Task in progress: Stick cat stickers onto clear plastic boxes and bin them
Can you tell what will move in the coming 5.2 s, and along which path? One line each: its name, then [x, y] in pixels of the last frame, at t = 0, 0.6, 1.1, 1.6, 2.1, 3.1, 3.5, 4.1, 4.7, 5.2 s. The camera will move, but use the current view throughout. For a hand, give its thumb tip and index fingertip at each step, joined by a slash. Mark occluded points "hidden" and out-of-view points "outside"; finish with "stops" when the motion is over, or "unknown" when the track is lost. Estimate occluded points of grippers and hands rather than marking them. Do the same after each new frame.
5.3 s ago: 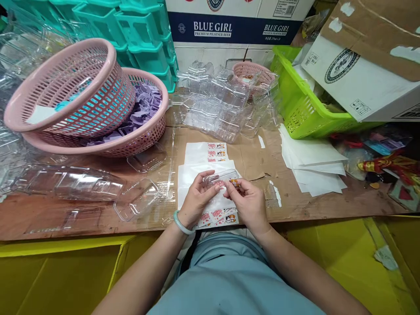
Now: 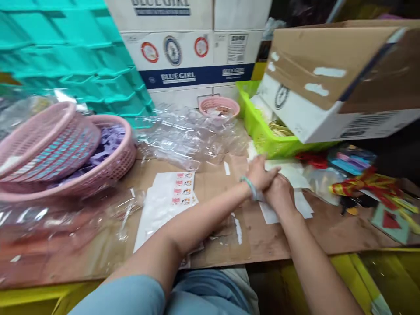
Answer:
clear plastic box: hidden hidden hidden hidden hidden hidden hidden [186, 158] [174, 217] [167, 215]
cat sticker sheet: [169, 201] [183, 210] [175, 213] [162, 218] [166, 223] [162, 238] [174, 235] [170, 243] stops
small cat sticker: hidden hidden hidden hidden hidden [167, 209] [198, 196] [202, 148] [192, 195] [169, 219]
left hand: [270, 171]/[270, 162] [183, 219]/[187, 200] [155, 206]/[150, 184] [146, 234]/[160, 223] [155, 236]/[168, 215] [154, 221]/[169, 221] [176, 201]/[183, 196] [174, 173]/[177, 154] [157, 219]/[165, 203] [154, 221]/[163, 206]
right hand: [261, 179]/[258, 177] [183, 175]/[189, 160] [163, 255]/[167, 224] [162, 254]/[152, 242] [163, 235]/[165, 221] [169, 228]/[156, 217] [200, 197]/[201, 199] [186, 168]/[206, 143] [184, 200]/[188, 198] [164, 223]/[172, 231]

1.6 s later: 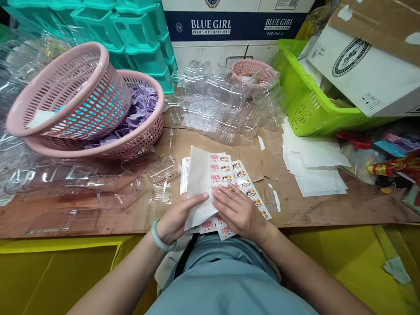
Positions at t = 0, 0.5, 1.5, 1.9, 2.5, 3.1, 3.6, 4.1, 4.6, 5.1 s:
clear plastic box: hidden hidden hidden hidden [234, 127] [226, 183] [222, 180] stops
cat sticker sheet: [207, 184] [213, 189] [219, 199] [228, 198] [225, 204] stops
small cat sticker: hidden hidden [229, 173] [251, 164] [259, 114] [258, 160] [232, 182] [230, 182] [229, 182] [223, 183]
left hand: [207, 195]/[211, 187] [217, 197]/[218, 181] [222, 182]/[231, 184] [234, 167]/[236, 163] [223, 140]/[227, 120] [218, 182]/[214, 170] [212, 184]/[210, 172] [211, 183]/[211, 173] [213, 182]/[211, 174] [222, 186]/[211, 176]
right hand: [221, 213]/[211, 202] [222, 197]/[221, 185] [229, 191]/[223, 179] [256, 165]/[252, 168] [235, 137]/[267, 107] [252, 165]/[249, 164] [231, 185]/[234, 193] [227, 184]/[232, 193] [227, 183]/[231, 192] [231, 180]/[236, 192]

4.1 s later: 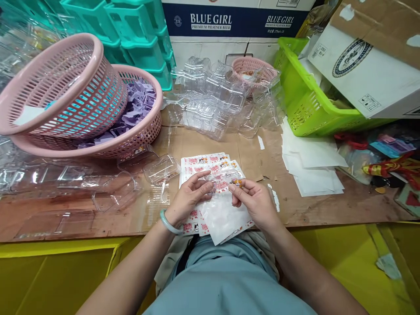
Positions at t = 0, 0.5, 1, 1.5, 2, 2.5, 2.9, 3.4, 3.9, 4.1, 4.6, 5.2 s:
clear plastic box: [116, 193] [116, 193] [116, 193] [116, 193] [115, 192] [114, 191] [139, 202] [178, 194] [262, 165] [267, 163] [268, 156] [268, 156]
clear plastic box: [222, 181] [221, 181] [220, 180] [198, 183] [157, 166] stops
small cat sticker: [232, 183] [230, 183] [223, 183] [197, 190] hidden hidden hidden hidden hidden hidden hidden hidden
left hand: [212, 183]/[211, 173] [213, 183]/[212, 174] [222, 187]/[211, 176] [200, 202]/[192, 189] [146, 178]/[135, 157] [140, 198]/[135, 184] [140, 226]/[143, 219] [188, 209]/[193, 197] [213, 190]/[215, 184] [213, 198]/[213, 184] [216, 185]/[212, 171] [217, 171]/[219, 173]
right hand: [229, 185]/[233, 194] [228, 184]/[232, 193] [232, 181]/[237, 192] [207, 190]/[207, 175] [166, 157]/[158, 145] [213, 198]/[208, 181] [175, 202]/[172, 190] [189, 222]/[190, 181] [264, 162]/[258, 157] [276, 164]/[282, 147] [227, 220]/[231, 189] [221, 184]/[222, 168]

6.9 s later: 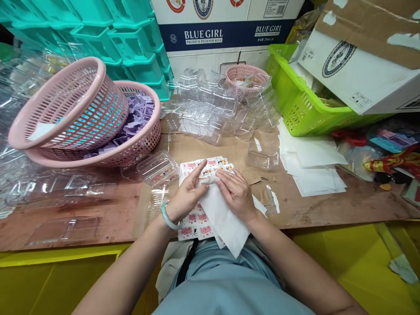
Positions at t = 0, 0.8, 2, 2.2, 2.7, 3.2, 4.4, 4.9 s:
clear plastic box: [263, 157] [263, 157] [263, 157] [267, 158] [248, 168] [224, 182] [221, 186] [221, 187]
small cat sticker: [213, 176] [220, 174] [242, 182] [287, 164] [287, 153] [256, 173] [229, 186] [229, 187]
left hand: [214, 186]/[207, 161] [212, 186]/[210, 160] [235, 184]/[238, 185] [249, 160]/[245, 156] [239, 163]/[239, 160] [214, 187]/[211, 170] [210, 188]/[210, 173] [210, 188]/[210, 174]
right hand: [219, 183]/[213, 175] [229, 173]/[223, 171] [245, 183]/[246, 177] [294, 161]/[291, 164] [273, 161]/[286, 156] [250, 173]/[249, 173] [226, 184]/[228, 193] [226, 184]/[226, 192]

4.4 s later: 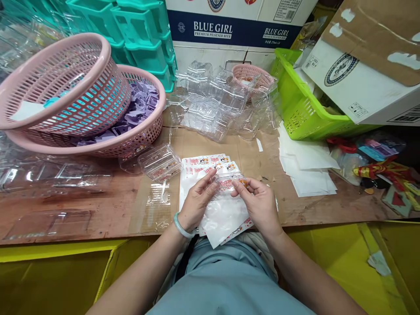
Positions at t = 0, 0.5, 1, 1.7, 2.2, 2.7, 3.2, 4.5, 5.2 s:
clear plastic box: [225, 184] [225, 185] [226, 182] [180, 198] [144, 189] stops
cat sticker sheet: [223, 213] [223, 213] [223, 213] [223, 213] [214, 203] [223, 203] [231, 203] [223, 199] [224, 205]
small cat sticker: [233, 184] [233, 185] [227, 185] [186, 201] [151, 195] stops
small cat sticker: hidden hidden hidden hidden hidden hidden [219, 177] [258, 154] [241, 174]
left hand: [216, 184]/[216, 170] [217, 184]/[215, 171] [226, 187]/[219, 172] [169, 212]/[163, 195] [188, 202]/[180, 180] [213, 181]/[212, 184] [219, 181]/[219, 184] [206, 178]/[207, 180] [240, 172]/[243, 176]
right hand: [234, 181]/[234, 190] [234, 181]/[233, 189] [233, 186]/[235, 190] [205, 191]/[198, 183] [221, 211]/[218, 195] [221, 197]/[221, 177] [222, 184]/[218, 176] [268, 155]/[265, 156] [248, 169]/[242, 170]

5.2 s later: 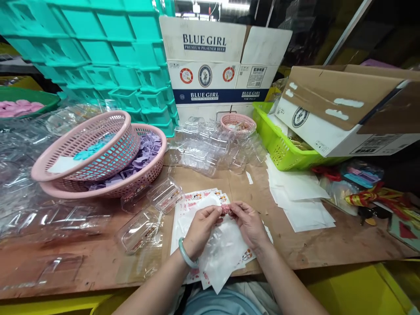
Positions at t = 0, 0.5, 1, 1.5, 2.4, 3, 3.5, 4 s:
clear plastic box: hidden hidden [226, 156] [233, 191] [216, 235] stops
small cat sticker: [227, 209] [253, 191] [260, 187] [267, 189] [220, 236] [216, 237] [215, 237] [218, 235]
left hand: [224, 207]/[229, 212] [229, 155]/[226, 137] [228, 168]/[214, 147] [225, 191]/[224, 186] [210, 222]/[216, 217] [210, 222]/[216, 217] [210, 222]/[217, 216] [215, 230]/[217, 217]
right hand: [233, 204]/[230, 205] [254, 193]/[253, 189] [257, 190]/[257, 184] [262, 193]/[266, 186] [223, 234]/[224, 235] [217, 236]/[218, 237] [217, 235]/[218, 236] [219, 233]/[220, 236]

